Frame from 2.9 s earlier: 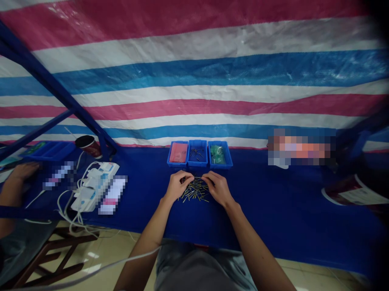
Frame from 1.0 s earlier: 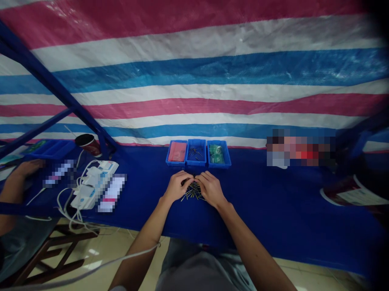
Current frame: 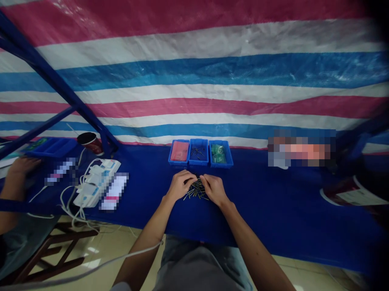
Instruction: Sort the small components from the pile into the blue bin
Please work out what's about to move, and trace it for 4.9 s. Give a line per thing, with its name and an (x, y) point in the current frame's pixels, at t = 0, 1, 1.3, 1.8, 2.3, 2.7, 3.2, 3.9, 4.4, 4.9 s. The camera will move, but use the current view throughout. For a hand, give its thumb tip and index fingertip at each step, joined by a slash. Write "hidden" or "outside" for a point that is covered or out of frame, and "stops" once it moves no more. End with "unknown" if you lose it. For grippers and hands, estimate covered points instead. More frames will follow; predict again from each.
small thin dark metal pin: (199, 179) (206, 165) (202, 153) hidden hidden hidden hidden hidden hidden hidden
small thin dark metal pin: hidden hidden hidden (206, 186) (206, 186) (206, 185) (208, 181) (199, 178) stops
left hand: (197, 179)/(198, 182) (193, 175)/(195, 176) (192, 175)/(194, 176) (192, 174)/(195, 175) (192, 173)/(194, 175) (192, 174)/(194, 175) (193, 174)/(195, 175) (198, 179)/(198, 180) stops
right hand: (201, 178)/(205, 188) (210, 167)/(206, 166) (204, 156)/(204, 151) (209, 187)/(210, 186) (209, 186)/(209, 186) (210, 185)/(208, 186) (212, 181)/(210, 183) (202, 177)/(200, 180) (201, 180)/(197, 180) (201, 180)/(197, 180)

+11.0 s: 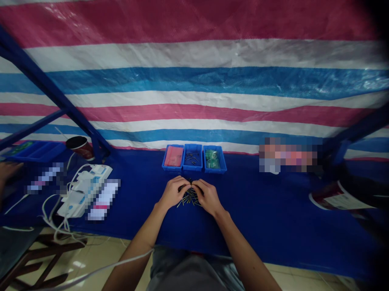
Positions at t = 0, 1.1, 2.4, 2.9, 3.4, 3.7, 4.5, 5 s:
right hand: (194, 186)/(190, 186) (196, 184)/(195, 191) (194, 185)/(190, 185) (195, 184)/(192, 187) (196, 182)/(198, 192) (197, 183)/(194, 186) stops

